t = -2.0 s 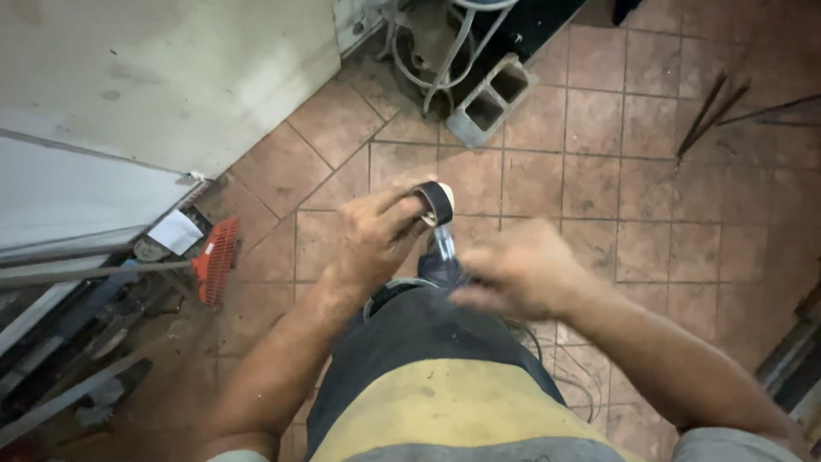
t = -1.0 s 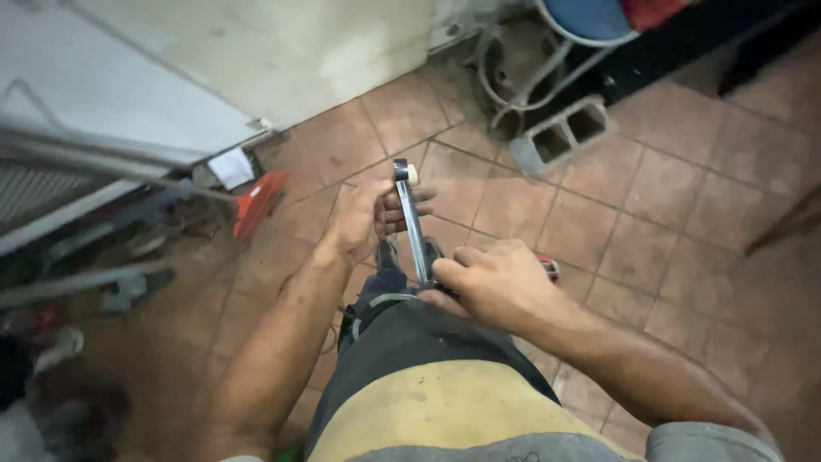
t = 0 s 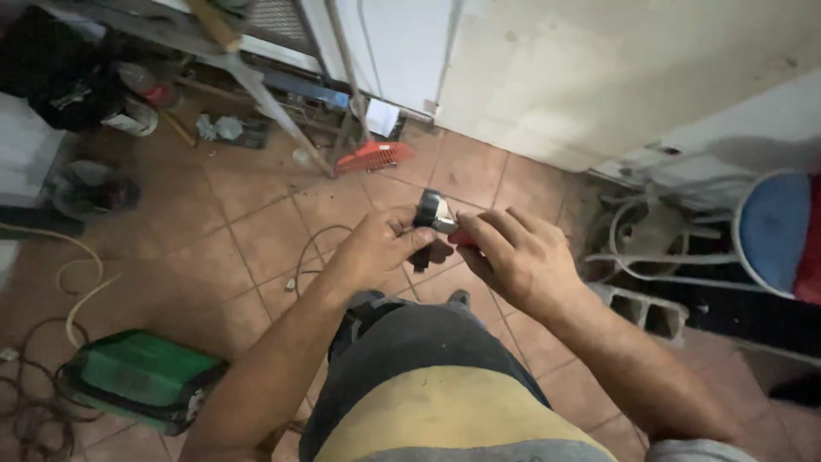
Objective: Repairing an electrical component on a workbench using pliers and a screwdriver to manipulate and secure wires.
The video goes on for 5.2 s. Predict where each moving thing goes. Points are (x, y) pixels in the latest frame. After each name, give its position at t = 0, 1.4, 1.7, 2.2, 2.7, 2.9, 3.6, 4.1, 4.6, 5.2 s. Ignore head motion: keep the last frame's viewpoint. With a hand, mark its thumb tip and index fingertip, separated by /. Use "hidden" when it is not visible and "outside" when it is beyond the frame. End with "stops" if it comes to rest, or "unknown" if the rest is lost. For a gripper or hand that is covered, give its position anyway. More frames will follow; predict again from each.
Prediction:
roll of black electrical tape: (432, 210) (121, 51) outside outside outside stops
red-handled utility knife: (464, 236) outside outside stops
strip of black electrical tape: (421, 252) hidden hidden hidden outside outside outside outside outside outside
left hand: (447, 233)/(443, 234) (40, 10)/(85, 10) outside outside outside outside outside outside outside outside
right hand: (465, 243)/(458, 225) outside outside outside outside outside outside outside outside outside

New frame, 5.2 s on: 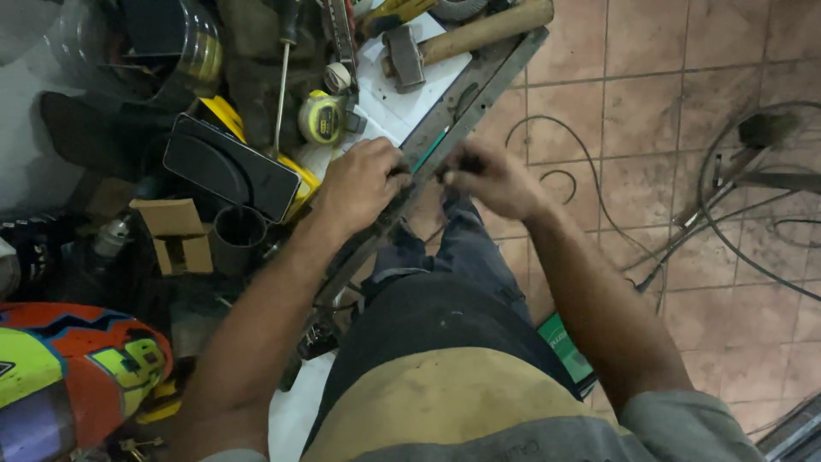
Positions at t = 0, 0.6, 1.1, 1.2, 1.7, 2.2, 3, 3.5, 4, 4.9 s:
strip of black electrical tape: (454, 169) (397, 190) (412, 194) (413, 189) (410, 188) (420, 191) (408, 193) (416, 181) (419, 184) (405, 185)
opened angle grinder with exposed wires: (341, 217) (372, 210) (379, 217) (381, 216) (373, 226) (368, 228) (359, 233) (361, 235) hidden hidden
left hand: (409, 179)/(401, 167) (391, 162)/(383, 158) (403, 177)/(396, 172) (403, 181)/(396, 173) (403, 184)/(400, 161) (416, 205)/(420, 178) (408, 179)/(406, 172) (417, 173)/(414, 163) (404, 190)/(410, 174) (381, 187)/(387, 177)
right hand: (437, 180)/(441, 170) (404, 210)/(408, 207) (411, 195)/(409, 211) (408, 190)/(414, 205) (409, 182)/(413, 196) (421, 184)/(421, 198) (417, 218)/(407, 208) (413, 191)/(421, 185) (428, 181)/(427, 182) (420, 174)/(421, 184)

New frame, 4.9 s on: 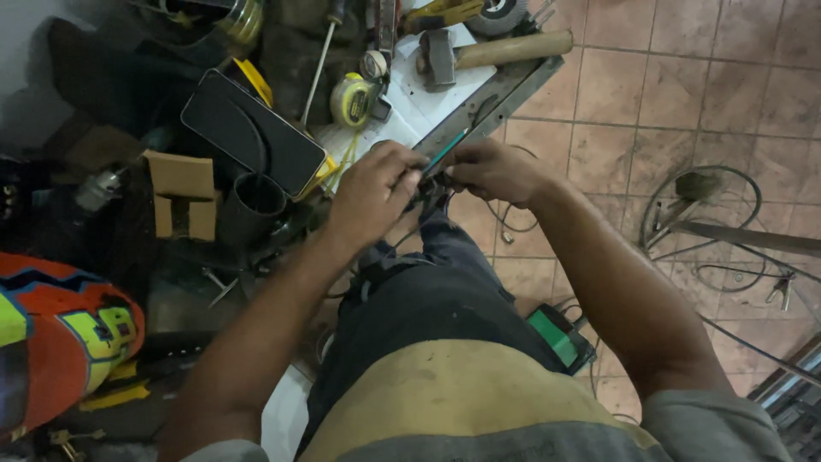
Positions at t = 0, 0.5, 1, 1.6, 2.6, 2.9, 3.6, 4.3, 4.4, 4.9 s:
opened angle grinder with exposed wires: hidden (340, 232) (331, 228) (330, 221) (336, 216) (334, 221) (369, 218) (332, 222) (329, 220) (334, 228)
left hand: (419, 173)/(424, 166) (428, 234)/(428, 235) (421, 187)/(416, 169) (440, 169)/(438, 164) (424, 176)/(432, 150) (424, 183)/(426, 150) (417, 152)/(415, 156) (428, 182)/(414, 171) (425, 179)/(415, 173) (436, 184)/(411, 165)
right hand: (447, 170)/(446, 179) (453, 162)/(446, 170) (448, 169)/(452, 173) (441, 163)/(452, 175) (455, 172)/(441, 175) (453, 163)/(435, 168) (450, 171)/(443, 169) (447, 170)/(438, 160) (444, 172)/(438, 170) (445, 171)/(453, 184)

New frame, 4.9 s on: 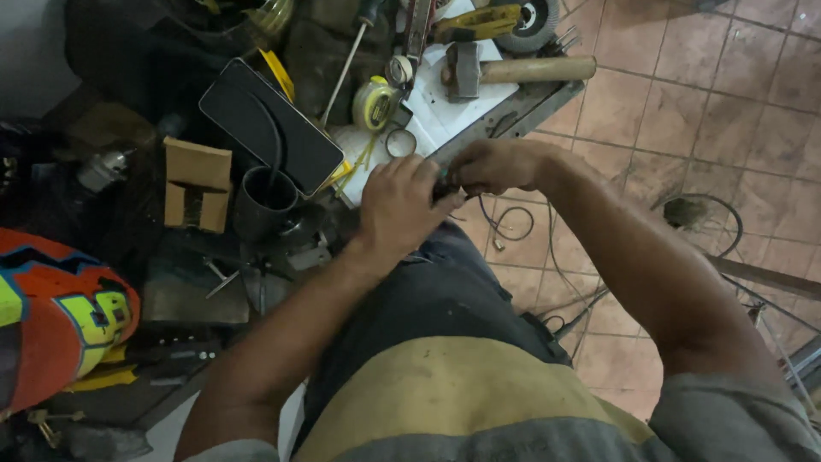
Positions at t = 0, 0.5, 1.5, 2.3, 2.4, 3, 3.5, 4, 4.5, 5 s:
opened angle grinder with exposed wires: (346, 231) (356, 235) (355, 229) (352, 227) (354, 223) (353, 226) (349, 227) (376, 226) (377, 228) (369, 220)
left hand: (455, 199)/(432, 178) (438, 198)/(428, 187) (432, 153)/(412, 130) (455, 176)/(416, 173) (445, 192)/(422, 169) (437, 158)/(426, 162) (433, 166)/(416, 163) (432, 173)/(434, 167) (431, 179)/(432, 171) (427, 167)/(432, 163)
right hand: (462, 184)/(468, 198) (457, 171)/(454, 184) (458, 176)/(448, 167) (456, 175)/(456, 175) (444, 165)/(451, 172) (456, 171)/(440, 166) (453, 166)/(452, 158) (445, 158)/(451, 156) (443, 153)/(463, 146) (448, 177)/(437, 151)

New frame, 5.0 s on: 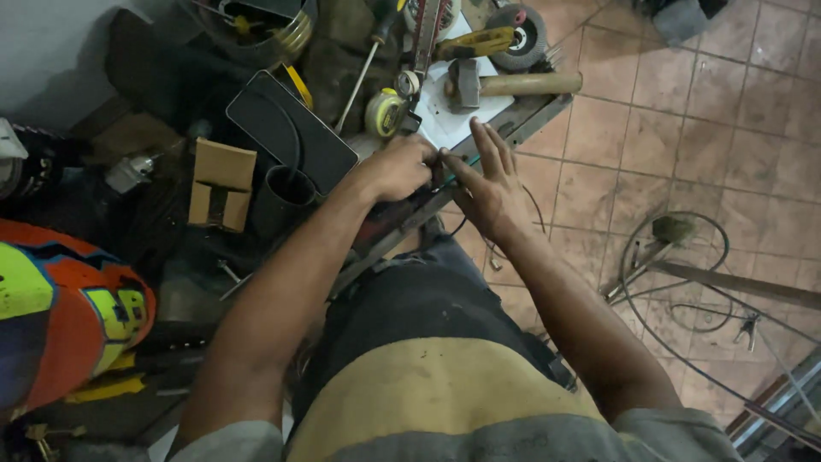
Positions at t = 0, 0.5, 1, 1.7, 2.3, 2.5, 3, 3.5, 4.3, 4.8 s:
opened angle grinder with exposed wires: (377, 225) (346, 219) (354, 228) (361, 226) (359, 228) (357, 227) (363, 226) (389, 224) (360, 224) (361, 234)
left hand: (432, 173)/(435, 171) (420, 166)/(424, 153) (438, 186)/(433, 186) (445, 199)/(436, 202) (443, 192)/(432, 210) (443, 186)/(429, 186) (437, 173)/(431, 172) (438, 172)/(437, 169) (438, 179)/(428, 156) (439, 172)/(438, 158)
right hand: (452, 178)/(444, 152) (449, 192)/(457, 187) (451, 186)/(451, 168) (452, 190)/(440, 163) (431, 170)/(438, 170) (440, 168)/(444, 167) (451, 181)/(450, 166) (451, 149)/(452, 152) (439, 162)/(447, 164) (466, 167)/(461, 147)

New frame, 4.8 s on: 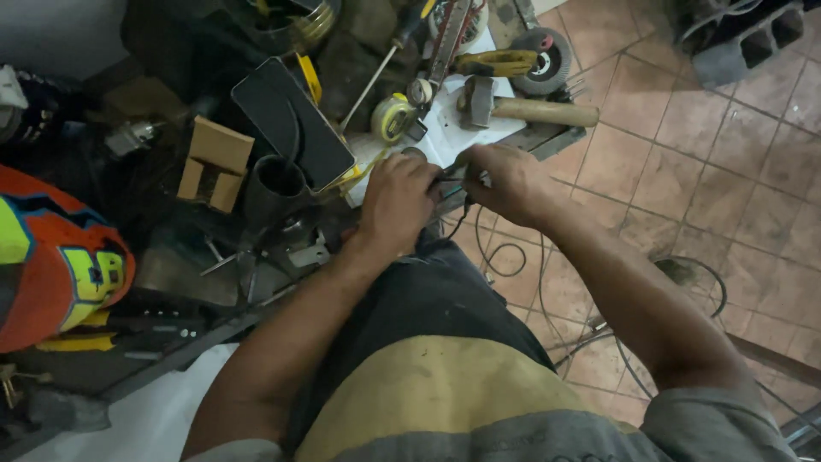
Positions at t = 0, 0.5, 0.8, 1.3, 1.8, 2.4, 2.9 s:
opened angle grinder with exposed wires: (349, 235) (377, 229) (374, 229) (356, 225) (349, 226) (384, 233) (383, 234)
left hand: (437, 186)/(438, 172) (441, 186)/(444, 186) (436, 187)/(433, 190) (439, 205)/(436, 198) (446, 208)/(432, 194) (452, 206)/(454, 206) (450, 206)/(439, 203)
right hand: (465, 185)/(463, 165) (459, 174)/(459, 169) (435, 189)/(445, 193) (447, 190)/(449, 200) (471, 200)/(462, 183) (469, 194)/(470, 199) (456, 205)/(465, 207)

